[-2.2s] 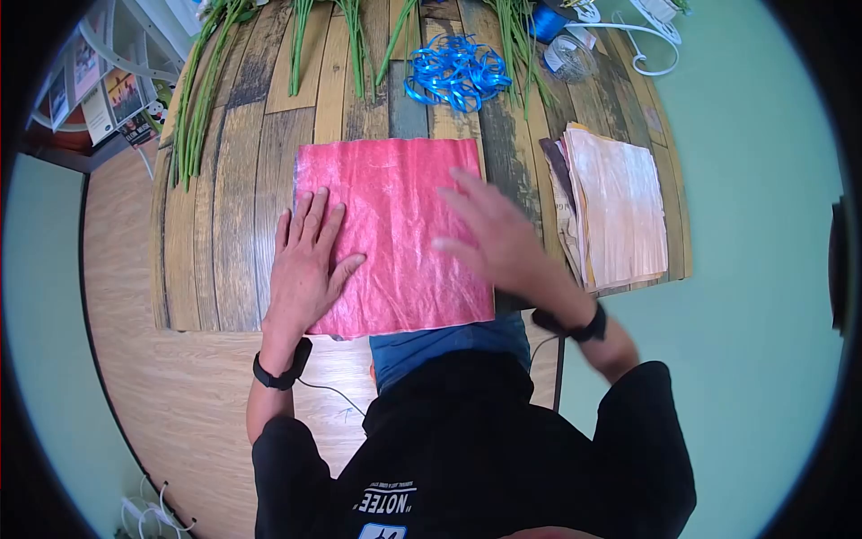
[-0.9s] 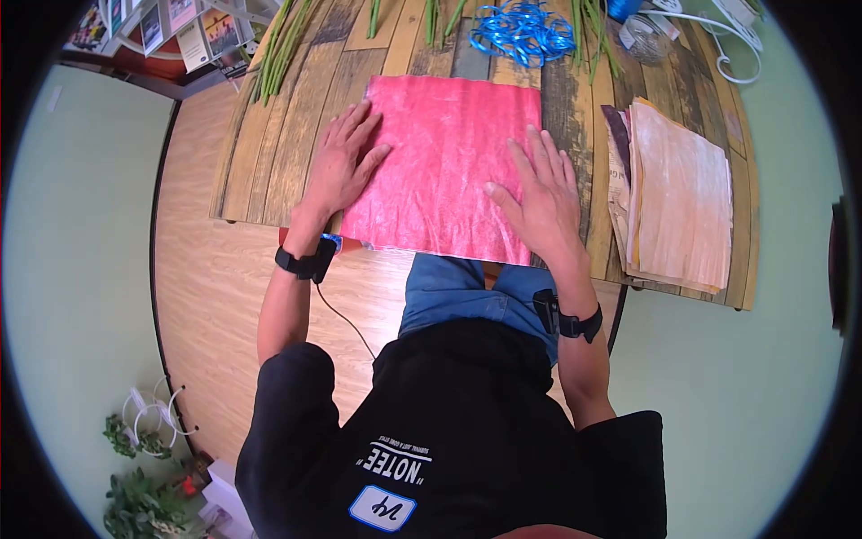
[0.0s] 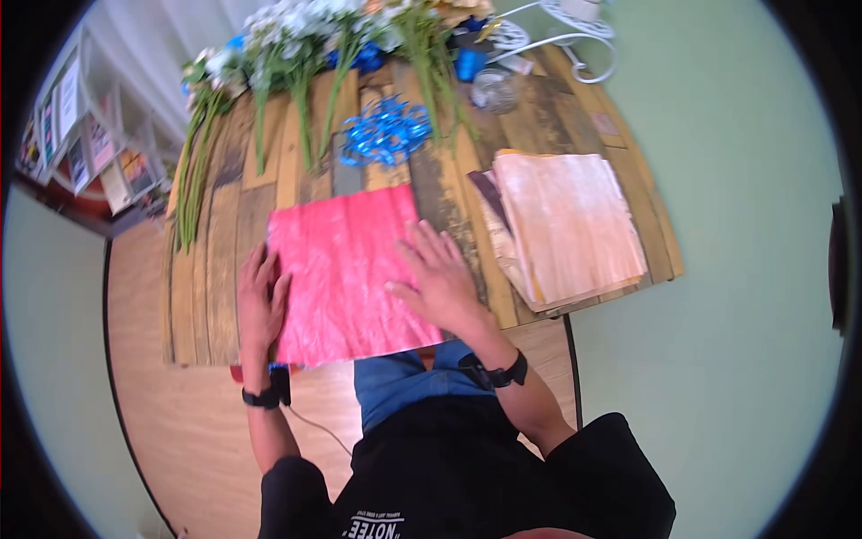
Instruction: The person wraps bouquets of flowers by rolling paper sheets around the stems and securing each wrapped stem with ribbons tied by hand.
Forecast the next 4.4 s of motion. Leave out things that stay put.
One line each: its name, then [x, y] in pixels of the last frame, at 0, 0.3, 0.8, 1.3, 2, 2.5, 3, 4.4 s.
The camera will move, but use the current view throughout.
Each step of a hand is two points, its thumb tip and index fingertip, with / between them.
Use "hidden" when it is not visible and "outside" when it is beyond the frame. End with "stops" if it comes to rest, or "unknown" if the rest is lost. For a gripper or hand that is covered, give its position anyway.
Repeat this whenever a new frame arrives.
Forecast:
left hand: [287, 276]/[275, 252] [284, 276]/[274, 252] [286, 276]/[273, 254] [285, 275]/[273, 253] [231, 301]/[230, 288] [359, 393]/[371, 406] [357, 409]/[360, 410] [361, 422]/[366, 421]

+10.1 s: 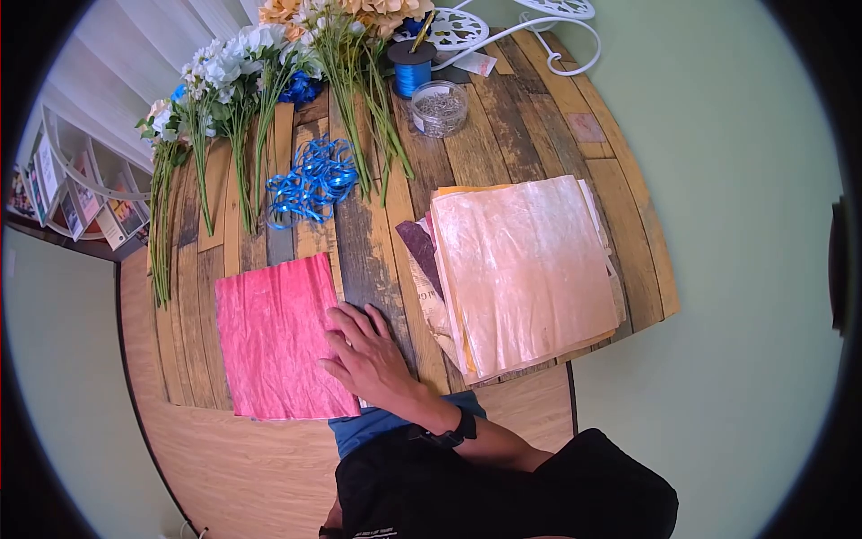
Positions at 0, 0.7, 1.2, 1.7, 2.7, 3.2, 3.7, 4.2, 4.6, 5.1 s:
right hand: [326, 363]/[332, 336] [324, 363]/[327, 336] [318, 362]/[319, 335] [316, 361]/[317, 337] [316, 361]/[312, 338] [323, 359]/[323, 336] [323, 361]/[324, 337] [342, 347]/[329, 334] [352, 343]/[332, 332] [356, 347]/[332, 333]

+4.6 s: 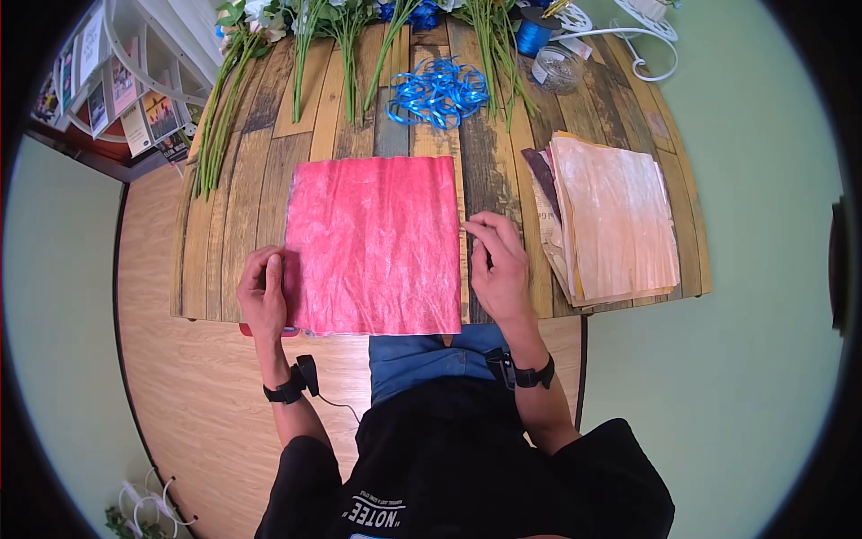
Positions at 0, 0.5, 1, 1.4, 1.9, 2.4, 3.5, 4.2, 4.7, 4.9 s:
right hand: [483, 243]/[471, 224] [487, 248]/[471, 225] [485, 251]/[473, 226] [482, 249]/[471, 228] [483, 249]/[469, 228] [471, 240]/[467, 230] [538, 284]/[533, 272] [518, 64]/[527, 73] [455, 29]/[477, 27] [477, 29]/[503, 24]

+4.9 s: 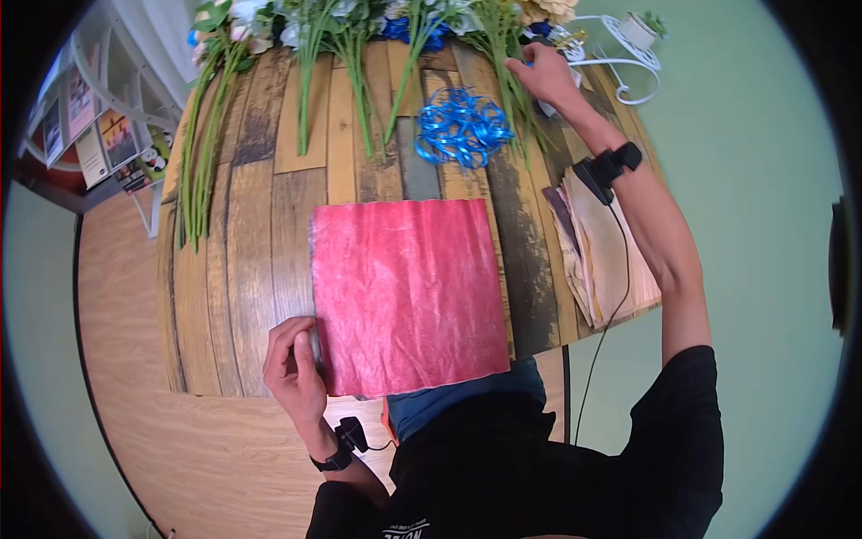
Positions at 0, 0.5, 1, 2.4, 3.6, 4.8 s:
bunch of peach and white flowers: [506, 38] [506, 40] [511, 25] [612, 92] [426, 325] [429, 340]
left hand: [303, 333]/[310, 322] [302, 331]/[309, 320] [301, 330]/[307, 320] [312, 360]/[317, 340] [490, 307]/[500, 304] [495, 328]/[490, 360]
right hand: [506, 63]/[526, 58] [488, 80]/[505, 90] [502, 57]/[509, 79] [608, 175]/[591, 187] [551, 388]/[513, 380] [518, 373]/[492, 389]

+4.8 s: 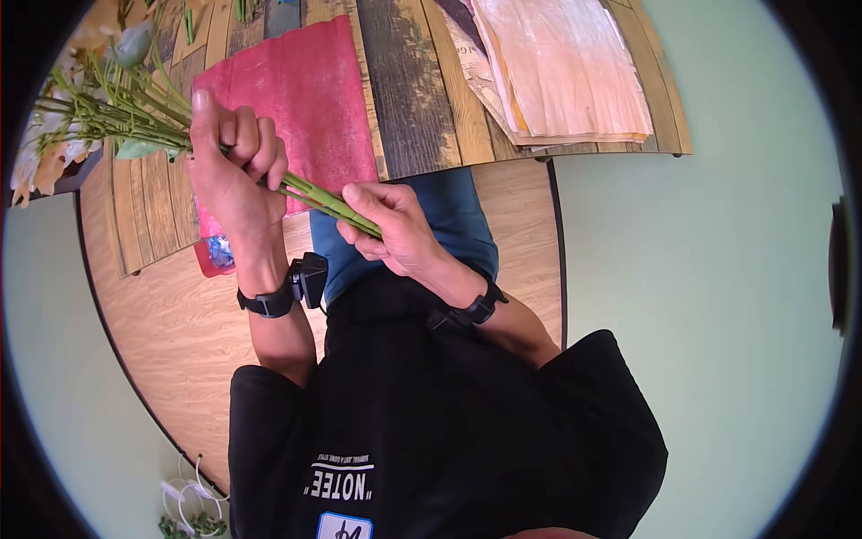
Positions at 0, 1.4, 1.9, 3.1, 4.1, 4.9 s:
bunch of peach and white flowers: [164, 129] [155, 118] [156, 125] [154, 128] [163, 126] [148, 143]
left hand: [193, 93]/[224, 138] [189, 88]/[216, 138] [192, 94]/[207, 160] [168, 102]/[223, 108] [181, 99]/[228, 103] [176, 134]/[216, 135]
right hand: [356, 184]/[332, 209] [331, 218]/[317, 232] [328, 205]/[301, 235] [325, 204]/[300, 221] [323, 212]/[295, 236] [291, 233]/[309, 250]

